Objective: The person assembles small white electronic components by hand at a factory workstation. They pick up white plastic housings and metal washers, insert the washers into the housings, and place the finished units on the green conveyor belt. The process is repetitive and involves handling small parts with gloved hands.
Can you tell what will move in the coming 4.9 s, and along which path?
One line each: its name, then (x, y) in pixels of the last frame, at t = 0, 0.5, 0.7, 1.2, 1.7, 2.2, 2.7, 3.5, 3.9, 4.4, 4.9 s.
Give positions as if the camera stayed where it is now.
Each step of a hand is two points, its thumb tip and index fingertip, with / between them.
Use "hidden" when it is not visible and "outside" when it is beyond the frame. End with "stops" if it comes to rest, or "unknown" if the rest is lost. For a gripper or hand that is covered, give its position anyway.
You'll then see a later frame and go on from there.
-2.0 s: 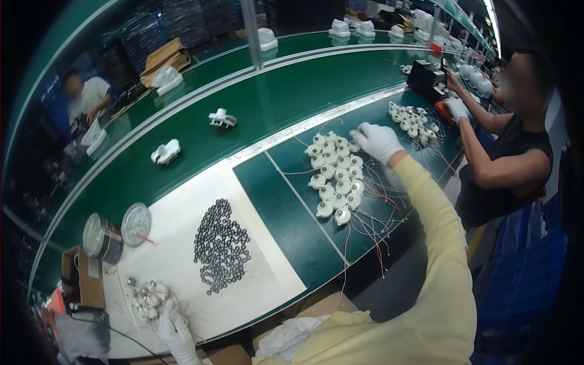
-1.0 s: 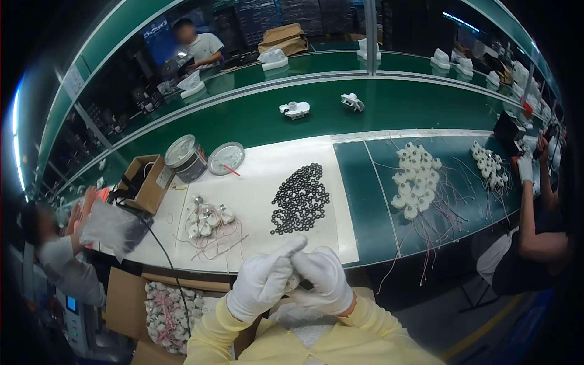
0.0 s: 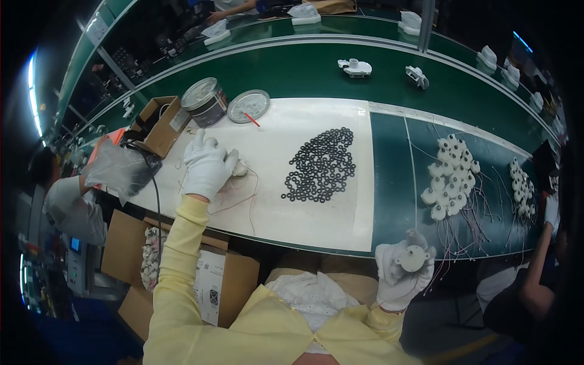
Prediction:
white motor with wires: (412, 258) (377, 211) (378, 207) (396, 196) (400, 202) (366, 187) (362, 189) (360, 197) (359, 198) (387, 214) (378, 221)
white motor with wires: hidden hidden hidden (242, 146) (149, 145) (245, 198) (248, 206) (247, 210) (249, 212) (245, 209) (243, 208)
left hand: (232, 154)/(221, 154) (247, 150)/(245, 151) (252, 147)/(252, 144) (250, 148)/(245, 134) (142, 130)/(161, 135) (248, 198)/(253, 202) (254, 205)/(255, 204) (257, 207)/(255, 204) (257, 208)/(255, 204) (255, 206)/(254, 201) (248, 205)/(251, 201)
right hand: (430, 252)/(414, 235) (375, 209)/(383, 207) (376, 208)/(386, 205) (407, 184)/(394, 185) (403, 178)/(388, 197) (378, 172)/(363, 175) (361, 191)/(359, 181) (362, 203)/(359, 193) (357, 203)/(361, 196) (396, 205)/(399, 199) (369, 220)/(382, 207)

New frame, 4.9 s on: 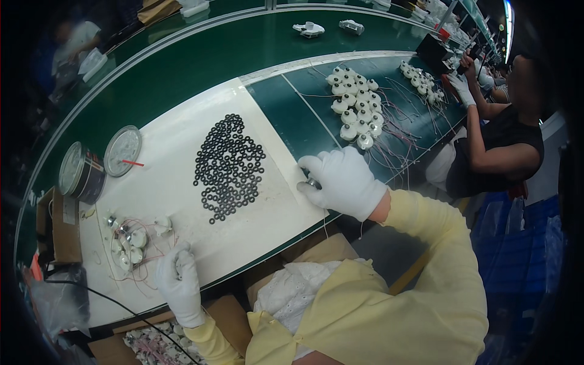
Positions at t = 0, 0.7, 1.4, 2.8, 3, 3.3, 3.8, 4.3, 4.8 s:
white motor with wires: (312, 183) (389, 93) (383, 99) hidden hidden hidden hidden hidden hidden
white motor with wires: (182, 260) (178, 266) (178, 264) (170, 257) (166, 272) (169, 279) (305, 194) (296, 187) (280, 178)
white motor with wires: (163, 225) (163, 225) (163, 225) (163, 225) (163, 225) (163, 225) (171, 230) (179, 235) (190, 250)
left hand: (184, 253)/(183, 248) (181, 260)/(180, 254) (182, 256)/(180, 251) (185, 254)/(162, 241) (172, 270)/(145, 261) (172, 283)/(143, 264) (160, 216)/(151, 211) (194, 236)/(184, 221) (197, 249)/(183, 238)
right hand: (303, 189)/(308, 169) (383, 95)/(385, 83) (387, 104)/(386, 100) (147, 209)/(136, 199) (161, 251)/(135, 237) (174, 282)/(144, 252) (305, 199)/(298, 191) (300, 191)/(281, 173) (284, 181)/(268, 169)

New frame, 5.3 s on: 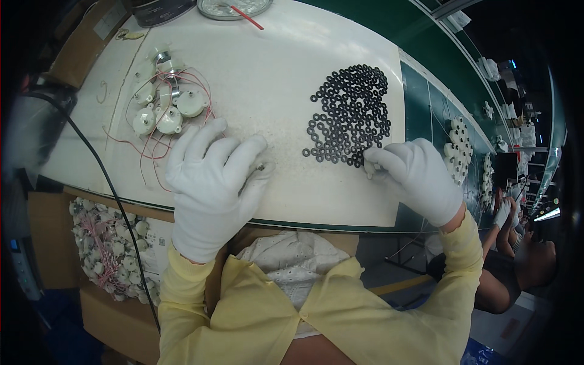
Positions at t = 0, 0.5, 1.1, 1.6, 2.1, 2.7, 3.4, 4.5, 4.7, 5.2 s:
white motor with wires: (374, 168) (369, 174) (362, 162) (424, 170) (449, 217) (388, 184) (370, 176) (423, 192) (404, 182) (362, 180)
white motor with wires: (259, 169) (249, 168) (238, 162) (244, 158) (238, 156) (249, 160) (251, 162) (246, 162) (250, 163) (252, 165)
left hand: (257, 167)/(259, 141) (247, 166)/(250, 141) (237, 158)/(238, 139) (242, 154)/(243, 135) (239, 153)/(241, 133) (246, 156)/(248, 139) (251, 162)/(251, 141) (242, 158)/(244, 137) (246, 158)/(249, 138) (251, 165)/(252, 142)
right hand: (384, 173)/(374, 159) (387, 182)/(375, 169) (366, 178)/(370, 170) (441, 170)/(417, 154) (468, 211)/(438, 198) (384, 183)/(378, 178) (365, 174)/(372, 168) (430, 168)/(413, 179) (401, 170)/(396, 174) (366, 187)/(359, 170)

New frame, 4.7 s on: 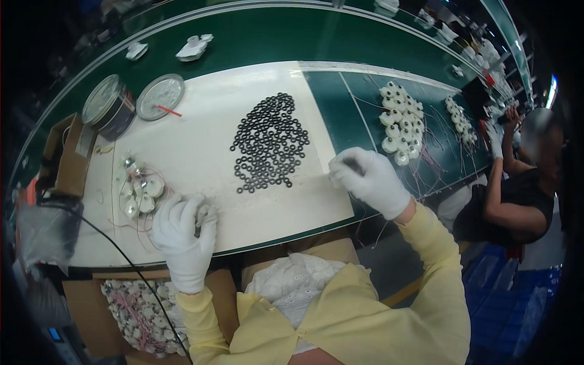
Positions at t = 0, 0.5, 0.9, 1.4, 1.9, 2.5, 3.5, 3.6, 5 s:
white motor with wires: (341, 173) (300, 191) (318, 174) (321, 172) (297, 174) (305, 181) (362, 177) (361, 177) (383, 128)
white motor with wires: (204, 214) (208, 215) (208, 216) (209, 216) (209, 217) (208, 217) (199, 217) (198, 218) (265, 278)
small black washer: (288, 184) (288, 184) (288, 184) (288, 184) hidden hidden (351, 172) (351, 173) hidden
left hand: (205, 212)/(198, 197) (211, 216)/(200, 199) (211, 218)/(201, 200) (212, 217)/(201, 200) (212, 219)/(201, 200) (211, 217)/(201, 200) (199, 216)/(192, 199) (199, 216)/(192, 199) (258, 278)/(242, 232)
right hand: (331, 166)/(333, 171) (311, 195)/(295, 184) (322, 175)/(315, 168) (326, 170)/(317, 166) (307, 178)/(299, 169) (316, 182)/(312, 174) (348, 187)/(361, 167) (347, 187)/(360, 168) (298, 279)/(290, 236)

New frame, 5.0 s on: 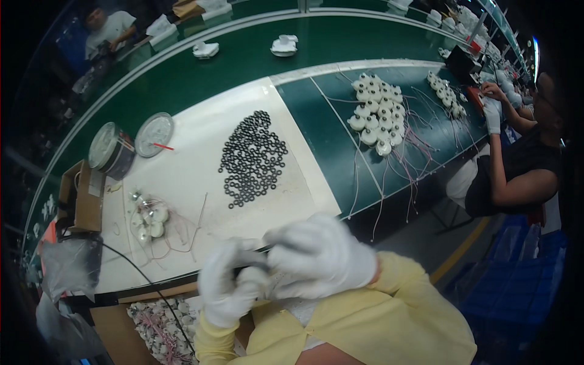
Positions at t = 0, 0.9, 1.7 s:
white motor with wires: (255, 278) (305, 191) (310, 154)
white motor with wires: (135, 195) (147, 190) (166, 201)
left hand: (250, 279)/(232, 240) (148, 178)/(141, 186) (193, 209)/(187, 198)
right hand: (287, 278)/(269, 238) (305, 191)/(304, 181) (307, 151)/(300, 148)

